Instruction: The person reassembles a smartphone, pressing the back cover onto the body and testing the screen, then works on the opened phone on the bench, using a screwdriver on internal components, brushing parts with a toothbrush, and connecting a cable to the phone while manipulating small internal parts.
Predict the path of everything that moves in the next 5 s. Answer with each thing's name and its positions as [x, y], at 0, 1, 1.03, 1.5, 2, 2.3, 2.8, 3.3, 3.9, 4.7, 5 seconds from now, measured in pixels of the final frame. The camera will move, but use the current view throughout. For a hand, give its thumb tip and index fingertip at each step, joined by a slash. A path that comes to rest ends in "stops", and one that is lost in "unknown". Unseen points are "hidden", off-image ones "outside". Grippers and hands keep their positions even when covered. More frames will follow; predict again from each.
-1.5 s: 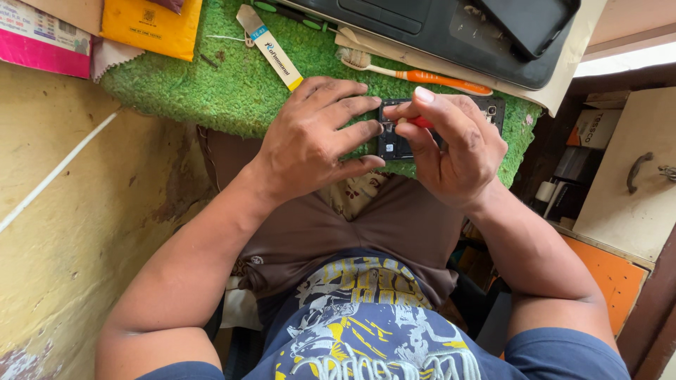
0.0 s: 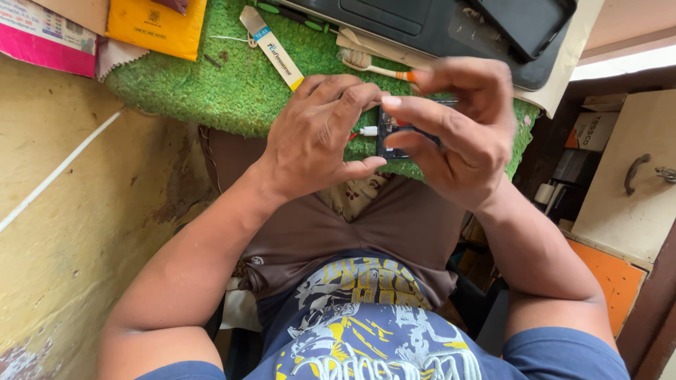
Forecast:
red precision screwdriver: [399, 121] [398, 130] [395, 126] [402, 118] [504, 80] [598, 6] hidden hidden [397, 139] [477, 111] [449, 120]
left hand: [377, 161]/[377, 92] [383, 161]/[379, 97] [383, 160]/[379, 96] [382, 160]/[377, 98] [380, 163]/[380, 118] [381, 163]/[379, 122] [379, 164]/[381, 123] [382, 162]/[380, 121] [383, 165]/[368, 142] stops
right hand: [404, 111]/[397, 90] [389, 136]/[397, 116] [389, 141]/[399, 115] [398, 132]/[405, 112] [487, 83]/[535, 39] [558, 12]/[565, 8] [503, 3]/outside [531, 7]/[542, 11] [401, 147]/[394, 131] [481, 107]/[516, 74] [452, 117]/[482, 101]

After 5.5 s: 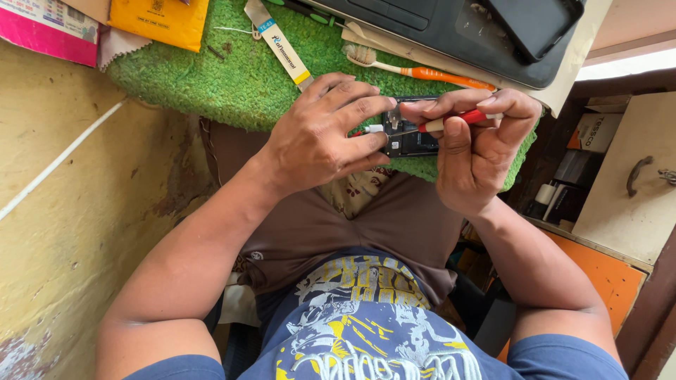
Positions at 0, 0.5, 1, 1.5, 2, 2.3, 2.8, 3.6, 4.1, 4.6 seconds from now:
red precision screwdriver: [451, 121] [451, 122] [450, 122] [444, 126] [428, 135] [415, 124] [402, 126] [400, 123] [391, 125] [539, 75]
right hand: [454, 118]/[485, 106] [456, 117]/[486, 105] [452, 119]/[482, 109] [442, 124]/[471, 114] [410, 133]/[438, 121] [420, 122]/[417, 100] [405, 116]/[406, 103] [392, 139]/[401, 110] [396, 128]/[392, 116] [514, 79]/[573, 35]

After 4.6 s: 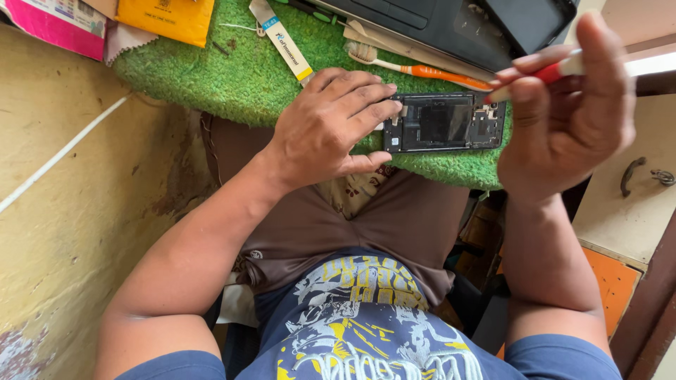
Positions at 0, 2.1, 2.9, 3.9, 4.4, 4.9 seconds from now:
red precision screwdriver: [537, 77] hidden [417, 155] [469, 106] [458, 119] [454, 126]
left hand: [384, 156]/[393, 104] [382, 162]/[383, 142] [385, 163]/[385, 140] [381, 163]/[381, 141] [382, 163]/[385, 147] [383, 163]/[387, 144]
right hand: [512, 81]/[569, 39] [524, 11]/[533, 15] [422, 157]/[405, 136] [477, 103]/[509, 76] [464, 118]/[494, 94] [456, 129]/[485, 106]

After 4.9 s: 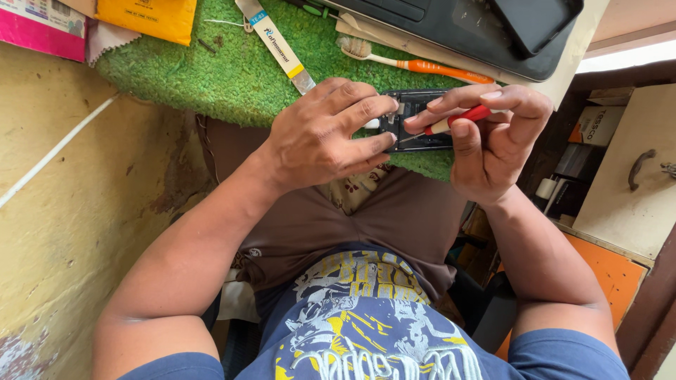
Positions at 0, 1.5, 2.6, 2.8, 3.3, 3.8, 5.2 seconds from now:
red precision screwdriver: [455, 119] [454, 118] [444, 124] [443, 117] [476, 110] [465, 107] [424, 133]
right hand: [458, 122]/[488, 98] [460, 116]/[489, 100] [425, 130]/[462, 102] [420, 128]/[465, 91] [465, 114]/[515, 68] [450, 109]/[496, 76] [426, 137]/[434, 115]

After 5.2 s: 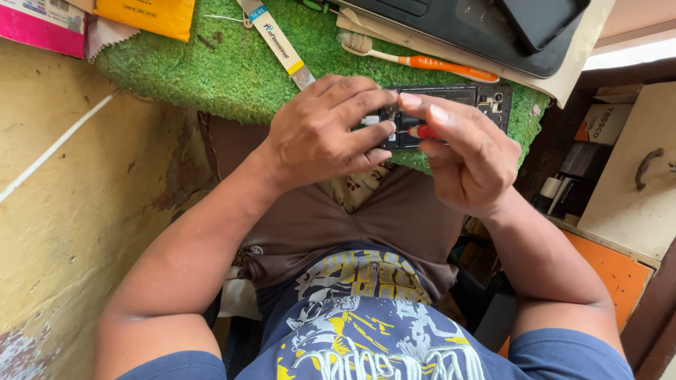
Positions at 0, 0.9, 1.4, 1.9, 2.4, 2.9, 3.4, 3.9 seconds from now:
red precision screwdriver: [425, 131] [413, 125] [415, 137] [416, 126] [407, 159] [639, 3] outside outside
opened black smartphone: [446, 116] [446, 114] [446, 116] [446, 116] [445, 114] [429, 118] [426, 124] [424, 127]
left hand: [385, 153]/[384, 125] [386, 148]/[385, 85] [391, 156]/[382, 93] [392, 159]/[381, 94] [387, 154]/[388, 92] [372, 149]/[375, 89] [369, 155]/[375, 95] [369, 156]/[375, 101]
right hand: [427, 134]/[435, 112] [405, 139]/[411, 121] [412, 136]/[418, 114] [420, 128]/[416, 113] [412, 157]/[417, 152] outside/[600, 15] unknown

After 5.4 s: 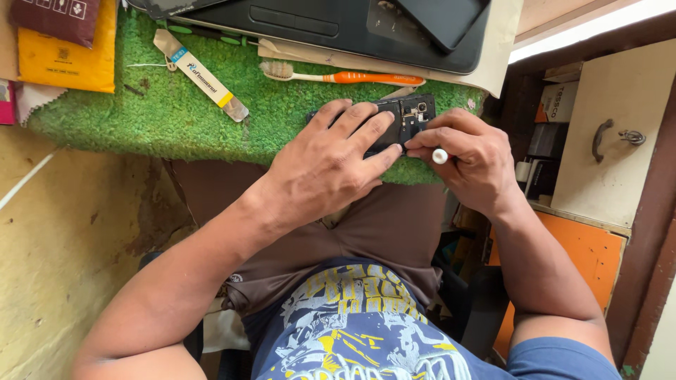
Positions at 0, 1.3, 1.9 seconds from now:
red precision screwdriver: [436, 155] [463, 128] [462, 128]
left hand: [374, 174]/[394, 146] [367, 189]/[397, 162] [367, 191]/[399, 161]
right hand: [421, 150]/[415, 141] [466, 127]/[491, 102] [462, 130]/[486, 106]

